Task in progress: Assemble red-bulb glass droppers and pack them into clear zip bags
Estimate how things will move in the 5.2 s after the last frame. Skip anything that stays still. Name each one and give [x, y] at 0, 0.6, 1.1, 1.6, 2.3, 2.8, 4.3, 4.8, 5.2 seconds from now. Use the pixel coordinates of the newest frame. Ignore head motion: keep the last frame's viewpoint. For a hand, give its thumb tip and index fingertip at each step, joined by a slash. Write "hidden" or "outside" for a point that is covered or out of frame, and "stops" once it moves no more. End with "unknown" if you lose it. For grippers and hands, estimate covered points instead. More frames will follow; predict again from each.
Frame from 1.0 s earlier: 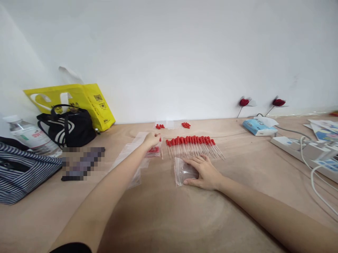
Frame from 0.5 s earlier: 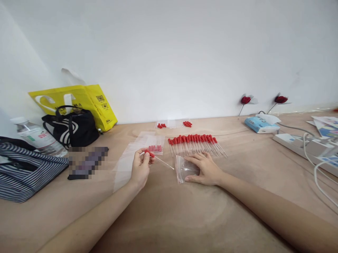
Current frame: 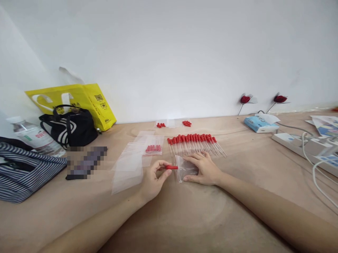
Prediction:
red-bulb glass dropper: [170, 147] [170, 147] [170, 147] [171, 146] [153, 159] [175, 166] [184, 167] stops
red-bulb glass dropper: hidden hidden hidden hidden [172, 148] [172, 148] [172, 146] [151, 158] [167, 161]
left hand: [171, 170]/[169, 166] [174, 173]/[174, 169] [167, 159]/[166, 157] [171, 134]/[170, 133] [148, 153]/[143, 150] [167, 168]/[164, 166] [171, 135]/[170, 134] [144, 152]/[142, 150] [160, 162]/[156, 157]
right hand: [185, 181]/[183, 159] [195, 183]/[188, 161] [193, 186]/[185, 164] stops

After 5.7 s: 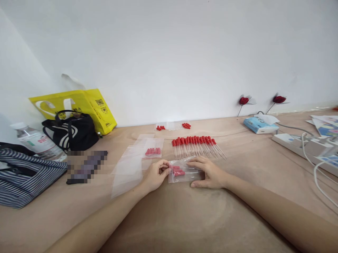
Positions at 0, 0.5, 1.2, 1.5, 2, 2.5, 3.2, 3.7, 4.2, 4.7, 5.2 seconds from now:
red-bulb glass dropper: hidden hidden [174, 149] [174, 149] [174, 149] [174, 148] [169, 148] [151, 164] [174, 177] [183, 176] [184, 178]
left hand: [171, 169]/[171, 168] [171, 167]/[171, 167] [163, 161]/[164, 161] [173, 141]/[171, 141] [176, 139]/[173, 139] [178, 143]/[173, 143] [171, 136]/[170, 137] [146, 154]/[141, 155] [166, 181]/[164, 176] [170, 180]/[171, 181] [169, 179]/[164, 181]

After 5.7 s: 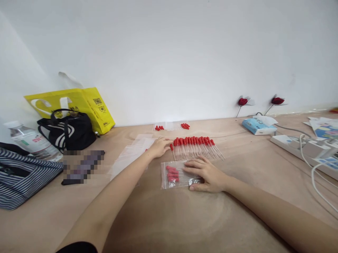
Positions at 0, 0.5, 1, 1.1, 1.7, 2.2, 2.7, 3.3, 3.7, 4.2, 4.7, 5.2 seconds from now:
red-bulb glass dropper: [173, 152] [169, 156] [159, 154] [152, 158] [148, 165] [166, 163] [173, 163] [178, 164] [178, 163] [177, 168] [177, 168] [182, 168]
left hand: [170, 147]/[174, 143] [161, 150]/[165, 147] [154, 152]/[154, 153] [144, 157]/[145, 157] [140, 167]/[141, 166] [158, 165]/[160, 164] [163, 162]/[159, 161] [169, 170]/[166, 166] [165, 172]/[171, 164] [163, 173]/[163, 171] [164, 170]/[165, 168] [168, 166]/[167, 169]
right hand: [192, 192]/[182, 170] [192, 192]/[183, 169] [192, 192]/[183, 169] [192, 192]/[183, 168] [192, 192]/[183, 169] [192, 192]/[183, 168] [192, 191]/[183, 168] [192, 191]/[183, 168] [192, 191]/[183, 168] [192, 191]/[185, 167] [191, 190]/[186, 163] [192, 190]/[186, 163]

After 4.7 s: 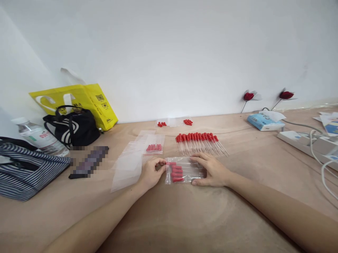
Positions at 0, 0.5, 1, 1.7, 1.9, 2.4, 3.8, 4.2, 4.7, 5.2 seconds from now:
clear zip bag: [185, 171] [186, 169] [187, 169] [186, 171] [181, 175] [151, 141] [154, 141] stops
clear zip bag: hidden hidden hidden hidden hidden hidden [108, 143] [169, 180] [181, 182] [179, 181]
left hand: [166, 166]/[167, 164] [170, 162]/[169, 165] [169, 165]/[174, 162] [185, 169]/[178, 165] [177, 172]/[171, 169] [152, 143]/[144, 144] [116, 148]/[116, 145] [170, 174]/[171, 171] [184, 198]/[185, 169] [188, 201]/[187, 167]
right hand: [194, 185]/[189, 159] [194, 186]/[188, 159] [194, 186]/[188, 160] [194, 186]/[188, 161] [194, 186]/[188, 161] [194, 186]/[188, 161] [195, 187]/[188, 162] [196, 184]/[188, 160] [195, 185]/[192, 171] [198, 193]/[193, 179]

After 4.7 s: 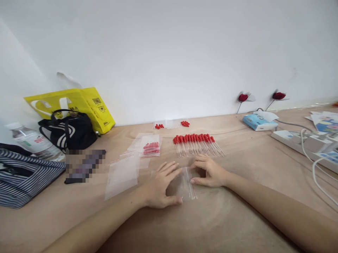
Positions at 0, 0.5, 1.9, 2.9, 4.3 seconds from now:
clear zip bag: [178, 184] [177, 183] [180, 177] [180, 177] [180, 174]
red-bulb glass dropper: [217, 145] [217, 145] [216, 145] [224, 139] [178, 174]
left hand: [182, 200]/[183, 171] [185, 203]/[184, 168] [179, 189]/[180, 167] [179, 189]/[180, 168] [171, 189]/[175, 174]
right hand: [192, 186]/[190, 173] [195, 194]/[190, 181] [208, 144]/[209, 146] [221, 133]/[222, 133] [198, 166]/[193, 168]

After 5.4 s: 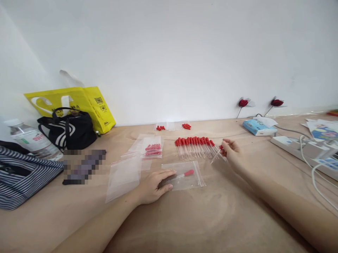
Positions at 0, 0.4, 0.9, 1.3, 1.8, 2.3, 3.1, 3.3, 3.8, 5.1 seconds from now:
red-bulb glass dropper: [218, 154] [205, 161] [185, 176] [183, 178] stops
red-bulb glass dropper: hidden hidden [216, 149] [216, 149] [217, 150] [221, 143] [190, 167] [184, 170] stops
red-bulb glass dropper: hidden hidden hidden hidden hidden hidden [215, 150] [215, 150] [215, 149] [199, 160]
right hand: [222, 140]/[222, 141] [213, 151]/[214, 153] [195, 176]/[195, 178] [197, 167]/[197, 169] [215, 147]/[214, 147] [219, 142]/[223, 133] [195, 165]/[198, 165] [192, 168]/[192, 173] [212, 146]/[213, 145] [202, 156]/[203, 155]

